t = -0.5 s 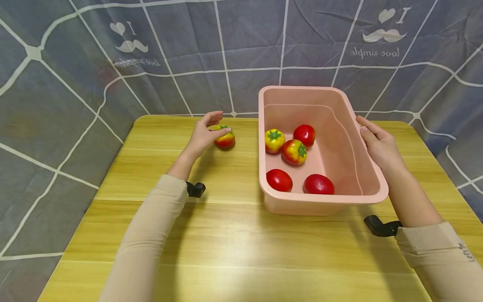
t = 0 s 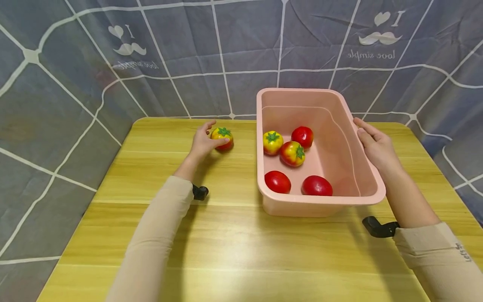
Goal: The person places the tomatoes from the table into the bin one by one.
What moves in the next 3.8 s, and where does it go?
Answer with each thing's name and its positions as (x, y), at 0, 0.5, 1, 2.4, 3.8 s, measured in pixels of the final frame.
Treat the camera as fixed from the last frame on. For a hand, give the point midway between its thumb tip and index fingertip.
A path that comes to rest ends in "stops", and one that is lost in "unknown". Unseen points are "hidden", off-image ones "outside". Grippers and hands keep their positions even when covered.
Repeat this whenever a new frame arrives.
yellow-red tomato with green stem: (222, 139) (222, 139) (222, 139) (237, 110) (275, 161)
left hand: (220, 130) (220, 134) (220, 134) (235, 106) unknown

